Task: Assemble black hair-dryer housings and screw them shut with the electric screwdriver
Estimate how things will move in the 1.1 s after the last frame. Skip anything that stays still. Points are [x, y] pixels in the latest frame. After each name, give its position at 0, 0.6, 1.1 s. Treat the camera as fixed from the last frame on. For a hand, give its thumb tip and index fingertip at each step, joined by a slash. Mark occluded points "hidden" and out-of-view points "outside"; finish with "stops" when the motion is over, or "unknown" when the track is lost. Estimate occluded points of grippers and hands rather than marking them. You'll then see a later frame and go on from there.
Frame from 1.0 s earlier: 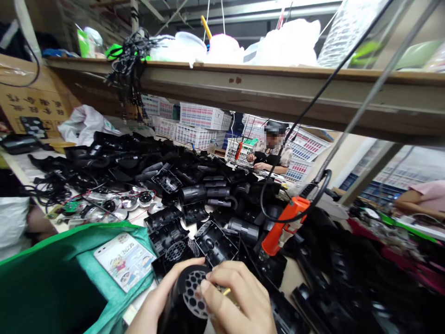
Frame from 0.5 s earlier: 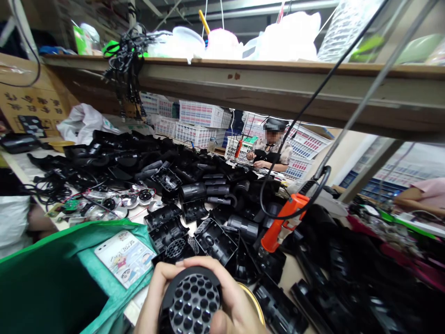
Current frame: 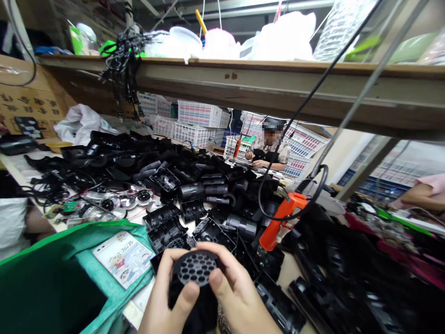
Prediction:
black hair-dryer housing with honeycomb grille: [195, 283] [212, 223] [212, 223]
right hand: [210, 280]/[199, 247] [260, 233]/[249, 228] [233, 236]/[227, 236]

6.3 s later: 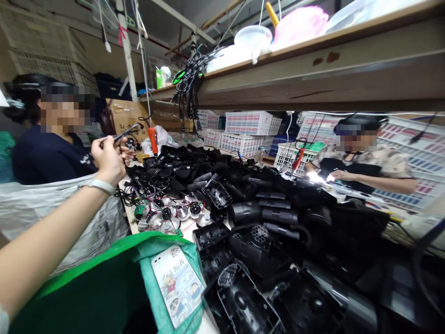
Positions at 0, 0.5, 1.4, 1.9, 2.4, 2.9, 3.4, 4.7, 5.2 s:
bundled black power cord with wired parts: [121, 137] [122, 132] [71, 283] [66, 246] [124, 108] [158, 136] [159, 191] [137, 183] [131, 188]
left hand: [110, 130]/[113, 132] [108, 136]/[102, 137] [81, 271]/[68, 292] [31, 250]/[13, 272] [114, 114]/[100, 122] [138, 151]/[135, 139] [170, 204]/[169, 186] [146, 180]/[144, 176] [136, 190]/[129, 182]

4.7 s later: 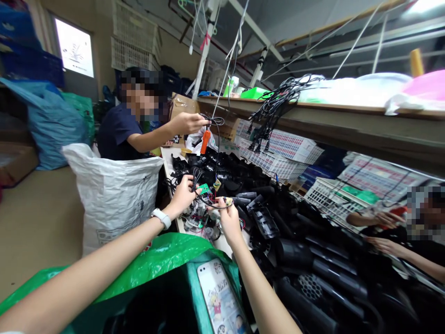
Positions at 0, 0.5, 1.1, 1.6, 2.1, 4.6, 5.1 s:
bundled black power cord with wired parts: [195, 184] [192, 188] [177, 155] [209, 222] [206, 186] hidden hidden
left hand: [203, 183]/[200, 178] [199, 194]/[194, 183] [191, 175]/[187, 159] [210, 226]/[221, 200] [214, 189]/[215, 182] unknown
right hand: [218, 197]/[214, 200] [214, 197]/[211, 200] [211, 198]/[212, 201] [226, 199]/[220, 202] [221, 201]/[217, 203] [214, 206]/[217, 203] [219, 166]/[219, 165]

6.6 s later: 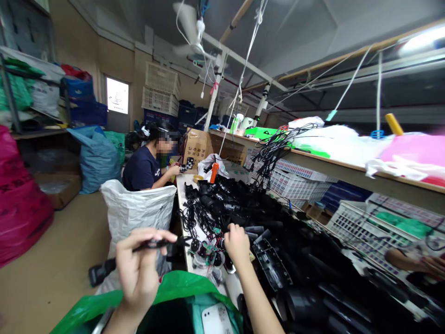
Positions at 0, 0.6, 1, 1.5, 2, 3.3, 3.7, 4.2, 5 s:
bundled black power cord with wired parts: [150, 245] [154, 200] [172, 226] [197, 246] [197, 234] hidden hidden hidden hidden
left hand: [157, 241]/[150, 238] [159, 193]/[151, 192] [173, 205]/[180, 209] [204, 248]/[201, 241] [206, 221]/[205, 221] [211, 262]/[210, 250] [205, 255]/[203, 243] [213, 245]/[210, 237] [224, 225]/[223, 217]
right hand: [225, 235]/[229, 229] [213, 240]/[215, 234] [210, 240]/[211, 233] [211, 234]/[212, 228] [212, 232]/[214, 228] [214, 219]/[215, 217] [218, 229]/[218, 226] [224, 217]/[223, 218] [224, 217]/[223, 218]

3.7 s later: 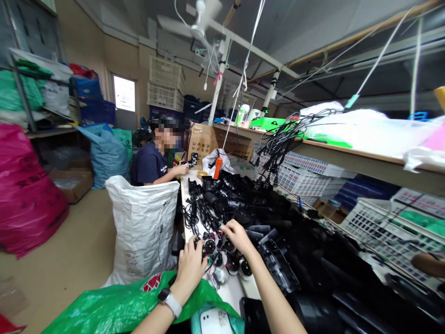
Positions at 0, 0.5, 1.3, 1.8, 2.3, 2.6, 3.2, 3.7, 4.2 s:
small motor with green circuit board: [222, 233] [228, 224] [224, 222] [220, 223] [223, 221] [221, 224] [225, 227] [221, 232] [221, 236]
left hand: [206, 255]/[204, 241] [215, 244]/[212, 235] [227, 223]/[226, 215] [225, 224]/[224, 218] [226, 220]/[224, 214] [222, 217]/[221, 213] [226, 218]/[225, 214] [222, 220]/[220, 214] [221, 236]/[216, 227]
right hand: [220, 227]/[221, 224] [227, 214]/[226, 216] [227, 215]/[226, 215] [221, 214]/[222, 212] [224, 214]/[226, 212] [226, 222]/[228, 219] [224, 228]/[227, 222] [219, 229]/[220, 224] [232, 224]/[233, 221]

